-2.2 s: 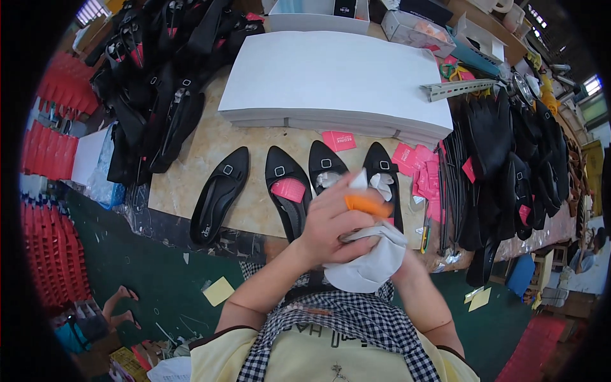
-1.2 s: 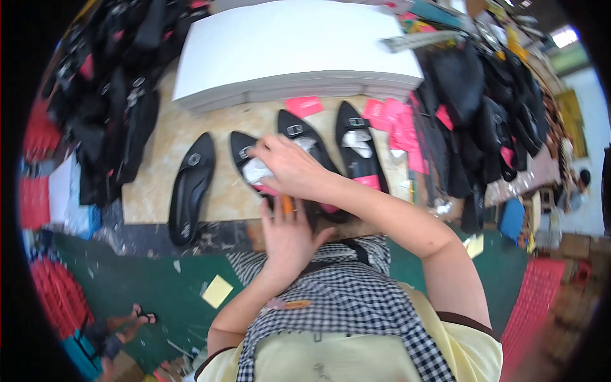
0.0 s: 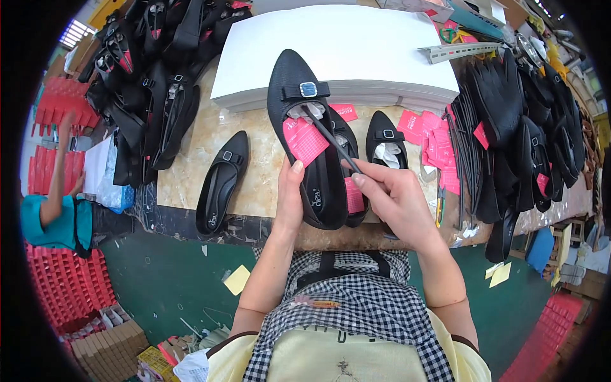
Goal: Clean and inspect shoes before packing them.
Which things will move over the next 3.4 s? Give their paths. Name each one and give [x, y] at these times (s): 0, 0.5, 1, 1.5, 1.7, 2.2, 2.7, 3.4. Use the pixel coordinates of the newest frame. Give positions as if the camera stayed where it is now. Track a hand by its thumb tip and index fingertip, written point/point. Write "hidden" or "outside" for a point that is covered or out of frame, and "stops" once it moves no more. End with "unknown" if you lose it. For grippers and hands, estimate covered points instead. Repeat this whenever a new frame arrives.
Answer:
black buckled flat shoe: [305, 141] [312, 155] [261, 183] stops
black buckled flat shoe: [346, 162] [346, 162] [339, 164] [322, 146] [321, 144] [334, 164] [304, 189] [304, 189]
black buckled flat shoe: [387, 158] [387, 158] [387, 158] [387, 158] [387, 158] [387, 158] [396, 175] [359, 156]
black plastic support stick: [331, 139] [315, 155] [248, 197] stops
black plastic support stick: hidden hidden [459, 179] [384, 174] [340, 147] [335, 160] [288, 200] [288, 200]
black plastic support stick: hidden hidden hidden hidden hidden hidden [464, 169] [376, 155]
left hand: [293, 159]/[316, 150] [279, 175]/[316, 164] [314, 182]/[311, 161] [292, 165]/[327, 160] [288, 166]/[323, 155] [306, 185]/[331, 175] [371, 182]/[362, 157] [348, 182]/[348, 159]
right hand: [357, 184]/[351, 165] [325, 194]/[326, 168] [457, 196]/[464, 195] [398, 195]/[399, 175] [368, 186]/[357, 169] [344, 192]/[345, 172] [459, 186]/[462, 188] [390, 187]/[388, 168]

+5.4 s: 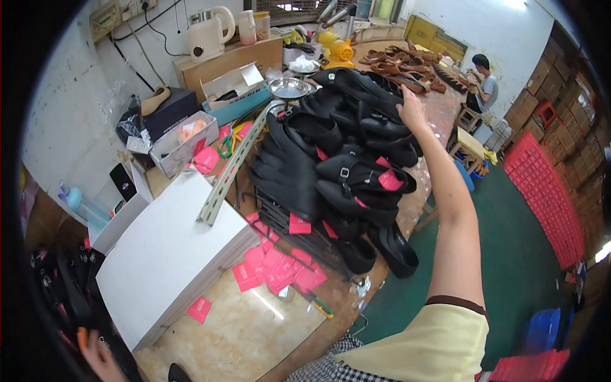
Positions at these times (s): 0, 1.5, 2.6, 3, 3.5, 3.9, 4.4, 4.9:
black buckled flat shoe: hidden [224, 373] [226, 369] [226, 369] [226, 369] [221, 376] outside outside
black buckled flat shoe: hidden [261, 324] [241, 334] [266, 324] [261, 324] [266, 325] [261, 327] [233, 343]
black buckled flat shoe: hidden hidden hidden hidden [348, 249] [344, 248] [288, 309] [258, 325]
white tissue paper: hidden hidden [262, 378] [262, 345] [244, 322] [222, 335] stops
left hand: [94, 349]/[88, 338] outside/[210, 377] [264, 354]/[252, 347] [318, 346]/[290, 333] [321, 359]/[293, 339] outside [305, 367]/[293, 356] [155, 269]/[142, 257]
right hand: [394, 105]/[396, 88] [286, 324]/[281, 317] [289, 334]/[272, 307] [290, 323]/[267, 312] [252, 314]/[239, 291] [361, 250]/[364, 242] [320, 346]/[319, 343] [300, 339]/[287, 329]

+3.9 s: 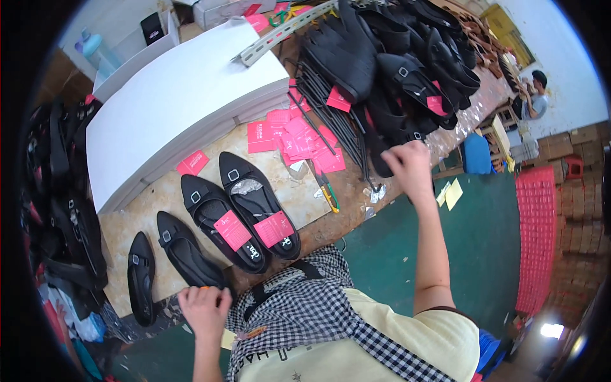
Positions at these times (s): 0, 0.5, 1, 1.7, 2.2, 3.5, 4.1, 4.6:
black buckled flat shoe: [189, 254] [151, 262] stops
black buckled flat shoe: [223, 223] [223, 223] [223, 223] [223, 223] [223, 223] [223, 223] [196, 228] [198, 227]
black buckled flat shoe: [259, 204] [254, 203] [219, 211] stops
black buckled flat shoe: [376, 143] [295, 187] [255, 195] [255, 195] [253, 181] [260, 185] stops
white tissue paper: hidden hidden [157, 113] [252, 234] [244, 172] hidden [254, 170] [254, 170]
white tissue paper: hidden hidden hidden hidden hidden [184, 239] [186, 225] [183, 213]
left hand: [225, 294]/[217, 298] [286, 266]/[278, 248] [157, 115]/[147, 101] [235, 198]/[223, 172] [330, 244]/[296, 221] [180, 238]/[175, 228] [269, 259]/[240, 245] [257, 262]/[230, 248]
right hand: [391, 154]/[397, 147] [312, 245]/[313, 240] [297, 225]/[288, 208] [272, 234]/[249, 191] [251, 182]/[245, 174] [226, 245]/[201, 198] [195, 228]/[190, 221] [184, 210]/[176, 193]

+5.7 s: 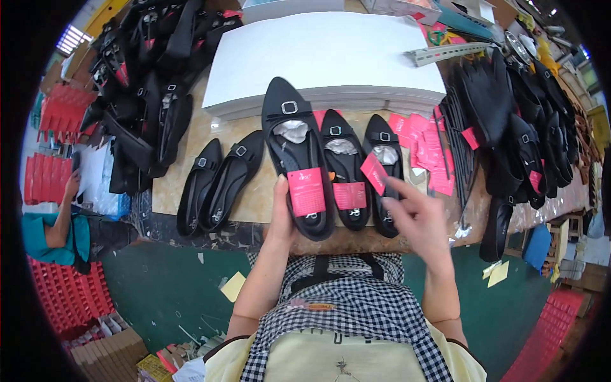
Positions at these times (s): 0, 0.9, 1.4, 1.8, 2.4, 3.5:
black buckled flat shoe: [297, 159] [282, 179] [267, 180] stops
black buckled flat shoe: [345, 169] [345, 169] [330, 174] [334, 153] [318, 151] [320, 171]
black buckled flat shoe: [383, 173] [383, 173] [383, 173] [383, 173] [383, 173] [381, 187]
white tissue paper: [341, 146] [341, 146] [334, 142] [340, 125] [319, 127] hidden
black plastic support stick: [382, 186] [287, 188] [256, 194] stops
black plastic support stick: hidden hidden [477, 216] [484, 194] [339, 157] [307, 183]
left hand: [274, 173]/[318, 171] [271, 186]/[275, 176] [303, 175]/[331, 176] [284, 167]/[345, 175] [296, 185]/[314, 156] [366, 189]/[380, 187]
right hand: [394, 202]/[395, 180] [410, 184]/[410, 169] [481, 209]/[480, 197] [466, 198]/[465, 197] [357, 197]/[356, 176] [431, 203]/[436, 188]

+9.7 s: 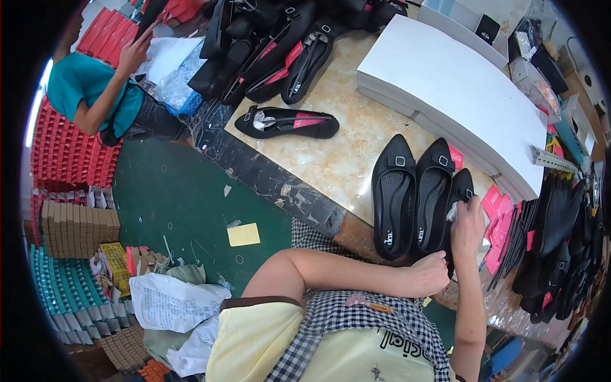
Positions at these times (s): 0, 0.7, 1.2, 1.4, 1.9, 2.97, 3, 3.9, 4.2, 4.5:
black buckled flat shoe: [459, 205] [459, 226] stops
black buckled flat shoe: [286, 122] [317, 114] [396, 129] [525, 197] [577, 193] [520, 112] [522, 112] [569, 138] [592, 147] [586, 159]
white cleaning cloth: hidden hidden hidden hidden hidden [606, 171] hidden [583, 182] [593, 154] [603, 157]
left hand: [434, 285]/[430, 278] [297, 171]/[307, 168] [301, 205]/[318, 162] [441, 168]/[462, 185] [514, 163]/[517, 190] [483, 96]/[480, 102] [484, 96]/[481, 101] [518, 116]/[517, 124] [525, 132]/[533, 154] [513, 143]/[528, 159]
right hand: [464, 225]/[463, 207] [341, 140]/[333, 120] [367, 254]/[360, 194] [491, 219]/[508, 173] [583, 213]/[588, 205] unknown

